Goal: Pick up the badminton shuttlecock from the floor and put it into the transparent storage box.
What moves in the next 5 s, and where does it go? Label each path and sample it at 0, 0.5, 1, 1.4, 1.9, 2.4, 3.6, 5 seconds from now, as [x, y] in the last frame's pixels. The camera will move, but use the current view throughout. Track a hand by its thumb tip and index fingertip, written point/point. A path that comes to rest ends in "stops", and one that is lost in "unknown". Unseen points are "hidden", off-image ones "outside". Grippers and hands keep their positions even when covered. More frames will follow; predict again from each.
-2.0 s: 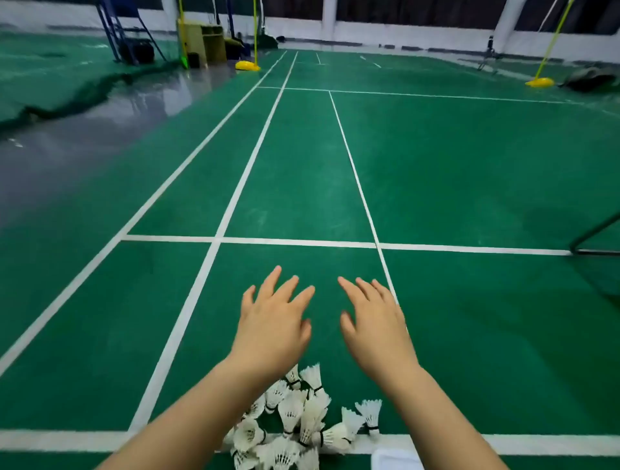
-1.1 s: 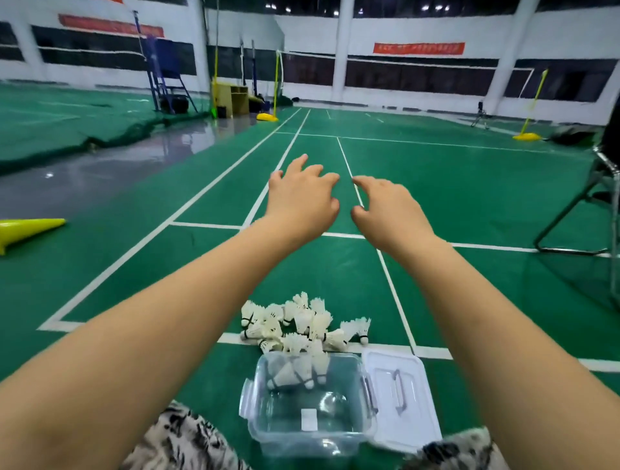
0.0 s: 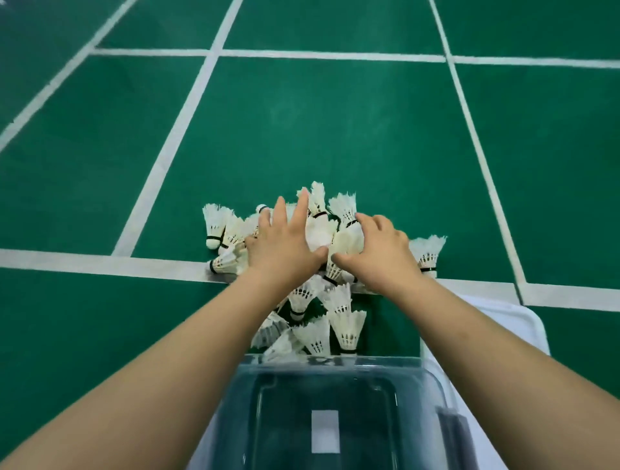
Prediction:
white feather shuttlecock: hidden [300, 213] [299, 192] [330, 150] outside hidden [369, 441] [369, 441]
white feather shuttlecock: hidden hidden [329, 268] [369, 297] outside outside outside outside
white feather shuttlecock: [321, 233] [322, 231] [315, 248] [353, 253] outside outside [358, 456] [368, 393]
left hand: [327, 244]/[303, 188] [334, 240]/[310, 223] [329, 224]/[313, 233] [376, 217]/[345, 226] outside [317, 426]/[300, 431] [293, 428]/[290, 410] [352, 398]/[343, 376]
right hand: [332, 251]/[358, 211] [317, 248]/[330, 213] [321, 238]/[327, 236] [361, 239]/[374, 233] outside outside [368, 457]/[386, 468] [380, 411]/[391, 409]

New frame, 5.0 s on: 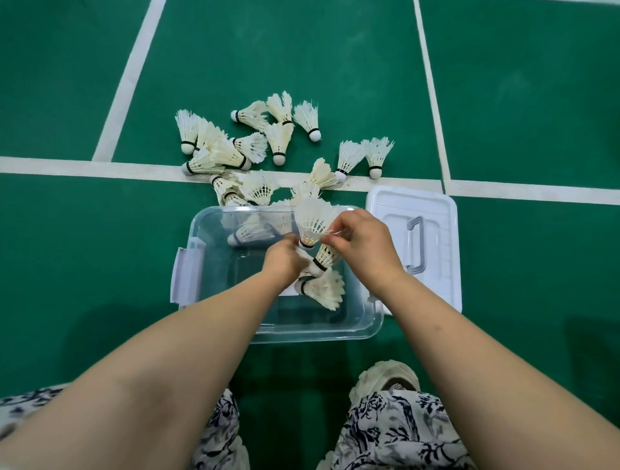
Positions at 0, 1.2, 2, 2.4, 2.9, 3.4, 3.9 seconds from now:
white feather shuttlecock: [323, 289] [337, 306] [254, 244] [292, 258] [305, 263] stops
white feather shuttlecock: [312, 221] [327, 207] [325, 208] [325, 210] [324, 214] [334, 198] [284, 142]
white feather shuttlecock: [327, 255] [332, 250] [328, 252] [327, 247] [331, 251] [378, 251] [355, 195]
left hand: [308, 253]/[302, 244] [341, 297]/[325, 290] [269, 253]/[255, 267] [293, 266]/[293, 266] [298, 273]/[278, 253] [306, 226]/[287, 115] [272, 164]/[271, 157]
right hand: [321, 236]/[329, 236] [332, 223]/[342, 225] [330, 227]/[340, 230] [329, 224]/[338, 227] [327, 228]/[338, 231] [351, 216]/[367, 201] [326, 148]/[324, 103]

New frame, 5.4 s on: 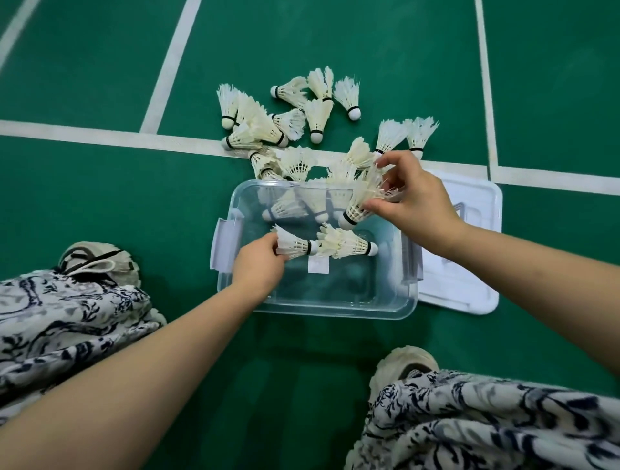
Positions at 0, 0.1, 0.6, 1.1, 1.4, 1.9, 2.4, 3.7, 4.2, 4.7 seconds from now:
white feather shuttlecock: [294, 244] [297, 244] [298, 235] [326, 239] [320, 241] stops
white feather shuttlecock: [359, 202] [358, 203] [350, 205] [357, 212] [356, 207] [334, 203] [294, 211] [308, 240] [302, 237] [302, 237]
frayed white shuttlecock: [386, 192] [385, 193] [377, 199] [381, 209] [379, 208] [362, 209] [373, 184] [362, 204] [363, 206] [360, 212]
left hand: [285, 254]/[289, 244] [289, 255]/[292, 243] [278, 237]/[283, 235] [315, 243]/[319, 245] [316, 239]/[307, 218] [350, 250]/[351, 167] [311, 223]/[283, 202] [298, 238]/[304, 238] [308, 213]/[298, 197] [366, 249]/[370, 178]
right hand: [362, 202]/[374, 164] [361, 202]/[373, 165] [352, 208]/[361, 173] [357, 217]/[365, 181] [354, 213]/[362, 178] [331, 223]/[337, 179] [359, 188]/[375, 155] [352, 208]/[361, 178] [351, 211]/[354, 184] [347, 222]/[344, 196]

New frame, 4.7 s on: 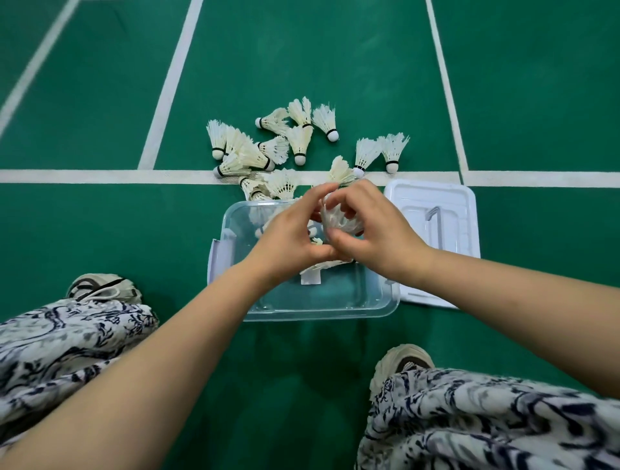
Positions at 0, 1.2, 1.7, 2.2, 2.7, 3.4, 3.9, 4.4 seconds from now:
frayed white shuttlecock: [337, 219] [263, 240] [270, 242] [278, 249] stops
white feather shuttlecock: [303, 214] [303, 214] [303, 214] [303, 214] [303, 214] [303, 214] [303, 214] [300, 195]
white feather shuttlecock: [282, 184] [282, 184] [282, 184] [282, 184] [282, 184] [287, 183] [291, 182] [296, 174]
left hand: [346, 251]/[343, 189] [296, 249]/[251, 242] [303, 260]/[282, 256] [275, 277]/[278, 266] [283, 217]/[268, 206] [309, 199]/[294, 157] [302, 192]/[288, 170] [301, 183]/[296, 164]
right hand: [326, 228]/[322, 207] [329, 235]/[324, 213] [332, 247]/[325, 222] [334, 252]/[327, 226] [330, 227]/[322, 203] [349, 178]/[346, 158] [352, 181]/[350, 161] [345, 182]/[343, 164]

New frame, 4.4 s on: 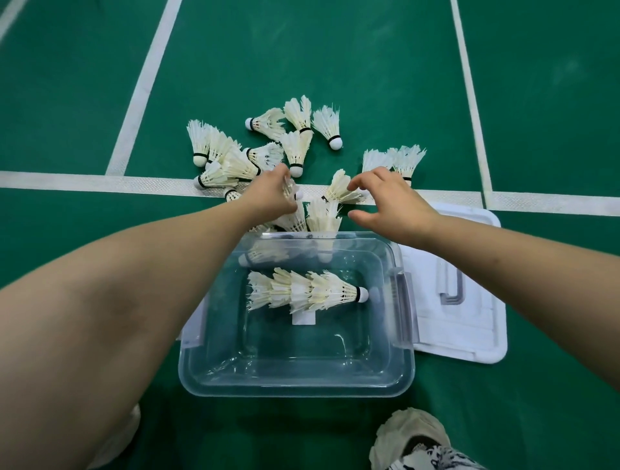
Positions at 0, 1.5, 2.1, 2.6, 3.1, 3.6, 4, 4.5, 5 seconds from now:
white feather shuttlecock: [294, 218] [338, 309] [330, 343] [351, 347] stops
white feather shuttlecock: [290, 191] [272, 323] [276, 350] [282, 356] [293, 351] [318, 346] [317, 353] [306, 348] [332, 348]
white feather shuttlecock: hidden [264, 296] [277, 326] [280, 333] [302, 333] [314, 320] [317, 328] [303, 322] [334, 317]
left hand: [295, 204]/[290, 179] [276, 323]/[250, 286] [283, 347]/[272, 311] [288, 351]/[276, 314] [305, 344]/[295, 311] [336, 346]/[320, 310] [342, 363]/[329, 321] [326, 350]/[311, 318] [352, 340]/[346, 316]
right hand: [348, 211]/[347, 186] [340, 328]/[320, 269] [344, 330]/[317, 309] [335, 344]/[319, 293] [365, 287]/[343, 277] [379, 292]/[359, 283] [371, 299]/[355, 289] [364, 300]/[348, 290] [363, 302]/[348, 292]

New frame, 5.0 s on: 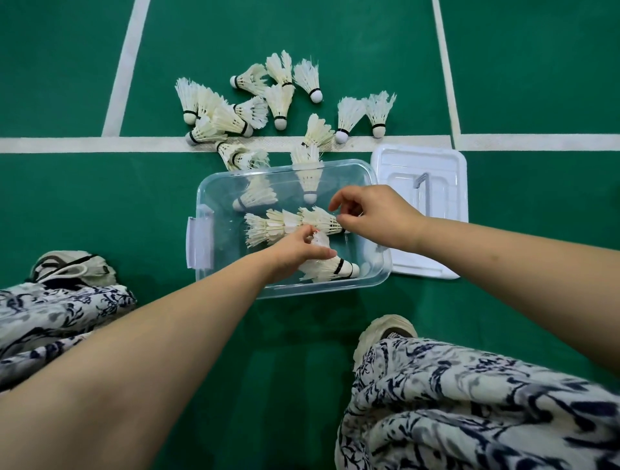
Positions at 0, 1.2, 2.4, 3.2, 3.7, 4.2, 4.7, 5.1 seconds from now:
white feather shuttlecock: [319, 241] [277, 254] [308, 263] [299, 263] stops
white feather shuttlecock: [309, 179] [309, 179] [309, 179] [309, 179] [310, 173] [319, 130] [323, 127] [321, 158]
white feather shuttlecock: [305, 156] [305, 156] [305, 156] [305, 156] [311, 156] [308, 109] [292, 118] [250, 201]
left hand: [334, 257]/[329, 239] [290, 256]/[267, 231] [312, 274]/[319, 242] [313, 147]/[300, 128] [313, 167]/[313, 145] [314, 121]/[307, 95] [305, 139]/[296, 110] [240, 198]/[235, 196]
right hand: [339, 215]/[326, 210] [327, 217]/[317, 213] [329, 216]/[317, 212] [339, 124]/[330, 115] [342, 113]/[334, 103] [338, 120]/[339, 93] [301, 160]/[309, 107] [306, 182]/[317, 131]

